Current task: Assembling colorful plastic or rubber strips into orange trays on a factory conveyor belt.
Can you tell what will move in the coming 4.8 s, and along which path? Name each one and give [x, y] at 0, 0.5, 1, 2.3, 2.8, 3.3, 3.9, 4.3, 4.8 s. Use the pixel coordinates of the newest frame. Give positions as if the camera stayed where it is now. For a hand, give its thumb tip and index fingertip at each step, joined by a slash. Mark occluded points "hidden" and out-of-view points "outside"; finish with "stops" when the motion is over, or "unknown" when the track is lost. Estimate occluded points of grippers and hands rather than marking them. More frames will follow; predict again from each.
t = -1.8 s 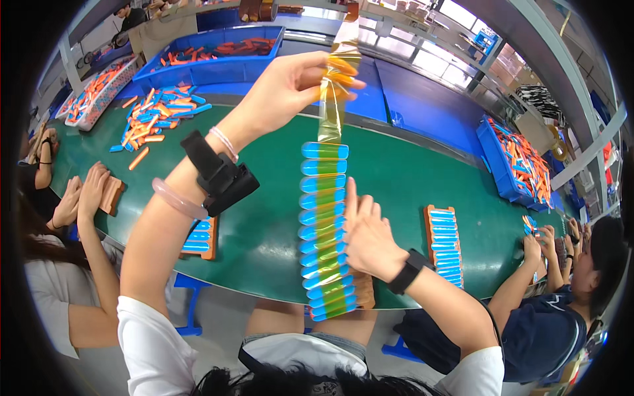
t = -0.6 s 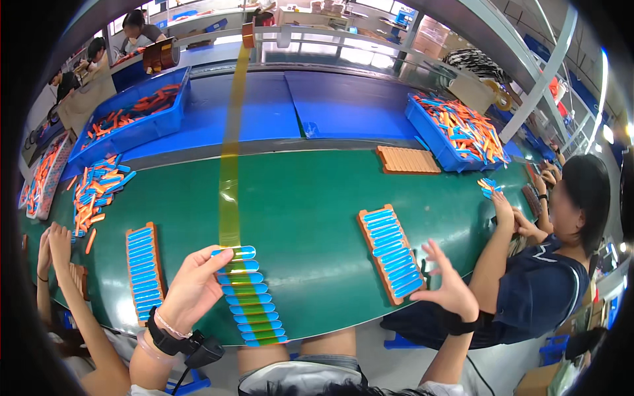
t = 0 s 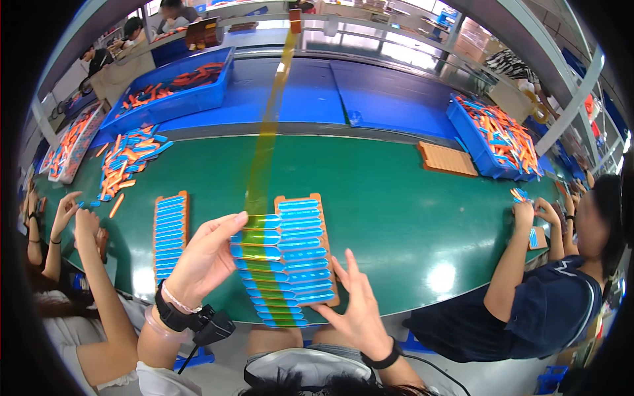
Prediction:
yellow tape with attached blue strips: [263, 265] [300, 266] [331, 337] [324, 282] [321, 267] stops
orange grooved tray: [305, 249] [313, 271] stops
left hand: [240, 212]/[259, 216] [288, 225]/[293, 227] [297, 334]/[290, 313] [298, 342]/[318, 331] [294, 341]/[314, 329] [262, 293]/[287, 277] [284, 171]/[277, 164] [309, 160]/[316, 167] [303, 149]/[318, 163]
right hand: [316, 307]/[352, 252] [301, 222]/[300, 226] [333, 344]/[336, 339] [372, 318]/[386, 314] [331, 315]/[348, 301] [333, 316]/[349, 305] [329, 315]/[347, 302] [314, 296]/[332, 281] [338, 190]/[349, 180]

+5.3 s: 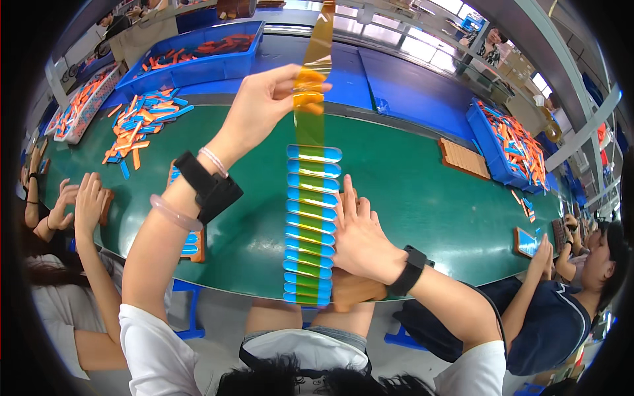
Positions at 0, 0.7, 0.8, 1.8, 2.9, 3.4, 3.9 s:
yellow tape with attached blue strips: [311, 222] [315, 243] [315, 243] [309, 246] [339, 268] [340, 264] [339, 251]
orange grooved tray: [355, 282] [465, 149] [470, 148] [465, 152] hidden hidden hidden
orange grooved tray: [188, 223] [188, 223] [188, 223] [205, 212] [333, 253] stops
left hand: [309, 92]/[321, 77] [223, 253]/[198, 195] [215, 258]/[185, 201] [206, 273]/[189, 230] [320, 325]/[304, 275] [309, 317]/[338, 312] [315, 322]/[331, 320]
right hand: [329, 248]/[342, 184] [434, 161]/[437, 133] [441, 155]/[444, 132] [311, 199]/[329, 205] [352, 318]/[366, 305] [352, 313]/[372, 308] [358, 290]/[375, 281]

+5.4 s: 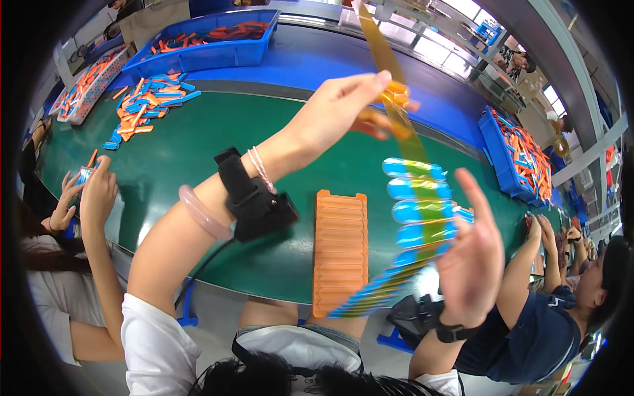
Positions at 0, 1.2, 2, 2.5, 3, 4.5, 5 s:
yellow tape with attached blue strips: [421, 223] [371, 256] [321, 241] [356, 267] [350, 322] [343, 256] [342, 249]
orange grooved tray: [464, 215] [460, 253] [337, 248] stops
left hand: [381, 82]/[395, 105] [342, 190]/[324, 163] [324, 189]/[327, 195] [346, 277]/[342, 270] [320, 295]/[310, 255] [313, 323]/[317, 323] [344, 167]/[327, 140]
right hand: [467, 227]/[454, 176] [449, 300]/[487, 268] [365, 257]/[400, 212] [363, 277]/[356, 267] [351, 328]/[354, 318] [380, 295]/[398, 286] [349, 293]/[368, 280]

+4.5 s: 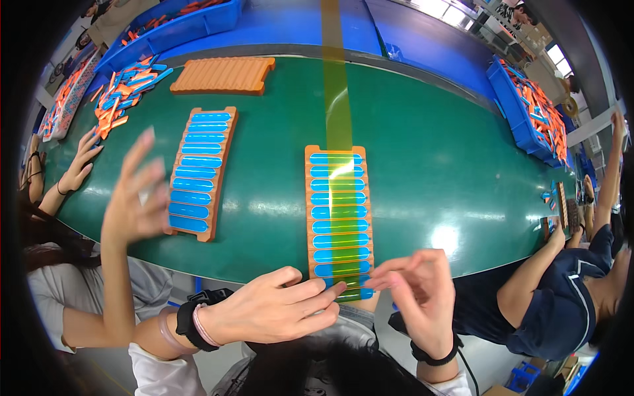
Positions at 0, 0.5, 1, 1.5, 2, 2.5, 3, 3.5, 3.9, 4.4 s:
yellow tape with attached blue strips: [345, 226] [342, 220] [340, 213] [350, 211] [316, 204] [324, 220] [323, 221] [354, 256] [346, 265] [346, 244]
orange grooved tray: [340, 218] [340, 218] [340, 218] [340, 218] [375, 250] [487, 120] [477, 116] stops
orange grooved tray: [201, 173] [201, 173] [201, 173] [201, 173] [201, 173] [201, 173] [235, 173] [315, 189] [333, 211] [345, 230]
left hand: [315, 308]/[318, 309] [333, 121]/[312, 92] [348, 94]/[350, 101] [342, 42]/[368, 56] [312, 76]/[325, 68] [221, 246]/[171, 184] [224, 241]/[211, 204] [308, 260]/[291, 218] [317, 282]/[303, 238] [318, 306]/[321, 272]
right hand: [390, 275]/[410, 263] [352, 275]/[374, 257] [340, 230]/[365, 211] [398, 133]/[408, 116] [343, 215]/[334, 157] [459, 133]/[443, 99] [334, 158]/[332, 171] [374, 251]/[372, 250] [349, 308]/[349, 302] [364, 298]/[384, 293]

